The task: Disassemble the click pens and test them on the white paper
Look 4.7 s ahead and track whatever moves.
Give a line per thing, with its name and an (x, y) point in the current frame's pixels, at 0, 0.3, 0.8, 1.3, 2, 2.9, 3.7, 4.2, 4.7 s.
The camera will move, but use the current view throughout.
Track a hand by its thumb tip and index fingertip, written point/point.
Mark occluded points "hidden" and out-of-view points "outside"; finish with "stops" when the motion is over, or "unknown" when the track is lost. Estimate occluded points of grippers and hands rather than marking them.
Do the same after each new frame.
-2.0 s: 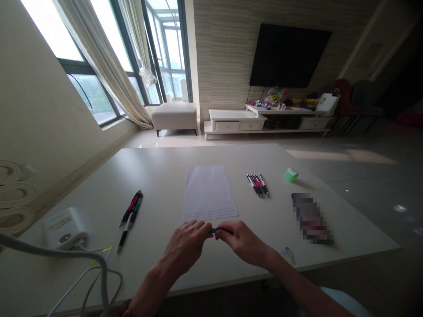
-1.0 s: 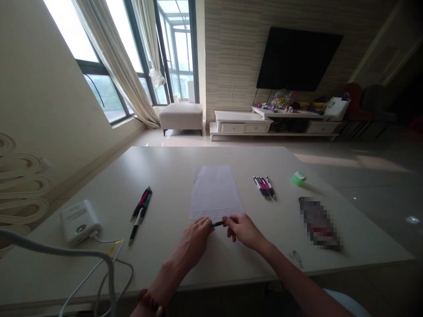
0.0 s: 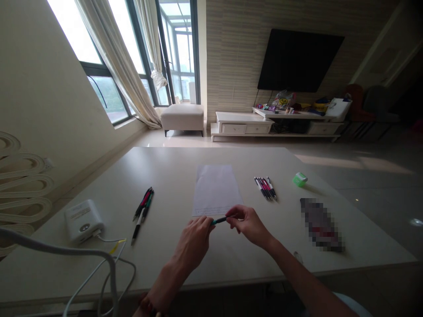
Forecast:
green pen barrel: (213, 223) (214, 223) (220, 230) (218, 232) (221, 234) hidden hidden (222, 229) (222, 229)
black pen grip section: (221, 220) (224, 217) (232, 213) (246, 230) (237, 228) stops
thin ink refill: hidden hidden hidden (223, 217) (226, 221) (228, 222) (245, 230) stops
left hand: (213, 225)/(215, 229) (215, 226)/(217, 231) (227, 227)/(230, 229) (225, 225)/(225, 234) (227, 229)/(228, 240) (229, 231)/(233, 239) (230, 217)/(228, 217) unknown
right hand: (226, 218)/(227, 219) (228, 217)/(231, 213) (237, 205)/(235, 200) (240, 219)/(241, 212) (237, 203)/(236, 206) (223, 227)/(225, 231) (248, 213)/(248, 217) unknown

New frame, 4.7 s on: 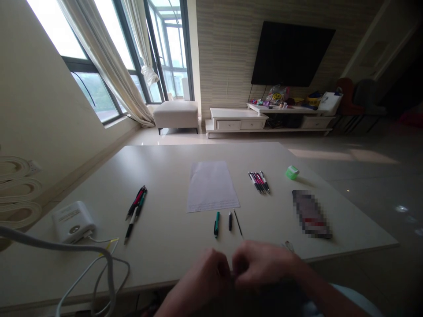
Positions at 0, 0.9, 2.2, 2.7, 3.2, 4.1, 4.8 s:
green pen barrel: (217, 225) (216, 231) (207, 233) (210, 236) (210, 237) (195, 238) (205, 235)
black pen grip section: (230, 222) (230, 222) (226, 222) (200, 220) (200, 220) (196, 215) (222, 214)
thin ink refill: (238, 223) (238, 200) (215, 217) (217, 224) (220, 222) (200, 223) (215, 221)
right hand: (252, 300)/(250, 301) (235, 205)/(235, 209) (232, 222)/(232, 215) (228, 212)/(230, 210) (225, 216)/(226, 213) (208, 212)/(205, 209) (232, 207)/(231, 207)

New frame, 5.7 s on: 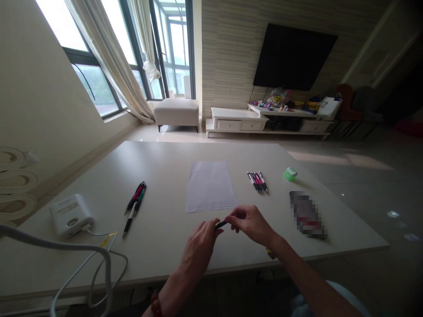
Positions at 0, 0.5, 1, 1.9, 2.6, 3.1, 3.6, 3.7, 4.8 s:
green pen barrel: (215, 227) (217, 226) (215, 223) (211, 224) (210, 228) (217, 217) (267, 189) (269, 192) (244, 197)
black pen grip section: (221, 224) (225, 221) (223, 217) (219, 216) (219, 217) (204, 207) (256, 206) (257, 209) (232, 205)
left hand: (220, 231)/(222, 223) (222, 230)/(223, 224) (219, 226)/(221, 220) (218, 223)/(219, 218) (220, 223)/(222, 225) (206, 201)/(212, 207) (232, 228)/(230, 211) (231, 229)/(229, 212) (235, 233)/(235, 218)
right hand: (226, 220)/(227, 224) (228, 215)/(230, 221) (225, 214)/(226, 215) (224, 208)/(224, 211) (223, 208)/(220, 211) (216, 223)/(214, 209) (271, 176)/(269, 183) (272, 181)/(273, 186) (249, 181)/(238, 193)

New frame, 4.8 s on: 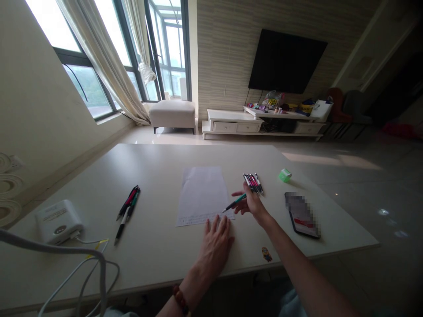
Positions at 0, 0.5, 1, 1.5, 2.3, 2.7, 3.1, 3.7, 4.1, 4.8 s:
green pen barrel: (239, 200) (244, 197) (249, 202) (247, 203) (259, 187) (261, 182) stops
black pen grip section: (228, 208) (232, 200) (237, 207) (235, 207) hidden hidden (264, 190) stops
white and black pen barrel: (124, 219) (124, 219) (124, 219) (124, 219) (124, 219) (129, 216) (135, 212) (145, 206) (185, 217) (196, 236)
black pen grip section: (119, 233) (119, 233) (119, 233) (119, 233) (119, 233) (129, 230) (141, 227) (158, 221) (202, 218) (202, 235)
left hand: (231, 236)/(231, 221) (231, 237)/(231, 221) (231, 237)/(231, 221) (231, 237)/(231, 221) (221, 237)/(227, 220) (155, 209)/(158, 205) (130, 218)/(125, 222) (154, 212)/(151, 214) (193, 220)/(190, 217) (192, 234)/(196, 244)
right hand: (245, 184)/(234, 196) (235, 193)/(233, 198) (236, 204)/(234, 209) (236, 204)/(234, 210) (257, 190)/(258, 178) (264, 186)/(264, 183) (267, 187)/(267, 185) (240, 190)/(237, 193) (204, 214)/(205, 229) (204, 234)/(203, 242)

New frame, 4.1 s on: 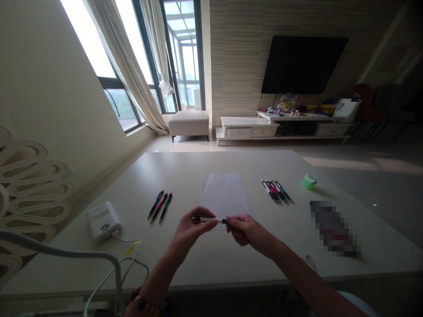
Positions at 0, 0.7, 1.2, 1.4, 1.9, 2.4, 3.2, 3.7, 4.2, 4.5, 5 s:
white and black pen barrel: (210, 220) (221, 240) (222, 232) (222, 231) (224, 231) (227, 228) (232, 232) (231, 243) (230, 248) (231, 249) (230, 240)
black pen grip section: (227, 222) (226, 239) (229, 231) (229, 230) (232, 227) (235, 225) (238, 220) (250, 203) (248, 233) (244, 236) (244, 236)
left hand: (218, 224)/(214, 220) (217, 237)/(221, 248) (216, 233)/(223, 237) (217, 232)/(223, 236) (222, 232)/(226, 235) (225, 232)/(231, 229) (235, 224)/(239, 233) (238, 228)/(239, 234) (236, 230)/(236, 236) (237, 230)/(238, 237) (235, 229)/(234, 236)
right hand: (228, 219)/(229, 233) (229, 238)/(228, 246) (231, 230)/(231, 231) (232, 228)/(232, 229) (235, 225)/(236, 227) (236, 218)/(237, 221) (239, 211)/(236, 207) (256, 196)/(253, 191) (244, 228)/(245, 218) (237, 222)/(235, 225) (249, 229)/(251, 235)

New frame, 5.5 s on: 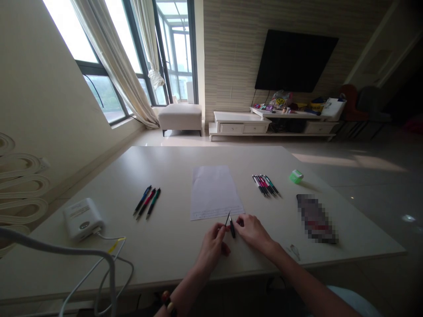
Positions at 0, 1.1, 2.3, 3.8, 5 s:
white and black pen barrel: (223, 233) (214, 234) (213, 233) (216, 239) (214, 233)
thin ink refill: (227, 219) (218, 218) (215, 217) (235, 230) (235, 230)
left hand: (228, 225)/(228, 232) (218, 225)/(220, 230) (216, 225)/(218, 229) (217, 217)/(217, 217) (210, 235)/(210, 243)
right hand: (235, 223)/(236, 227) (231, 220)/(235, 226) (232, 222)/(231, 221) (240, 219)/(238, 220) (244, 231)/(241, 235)

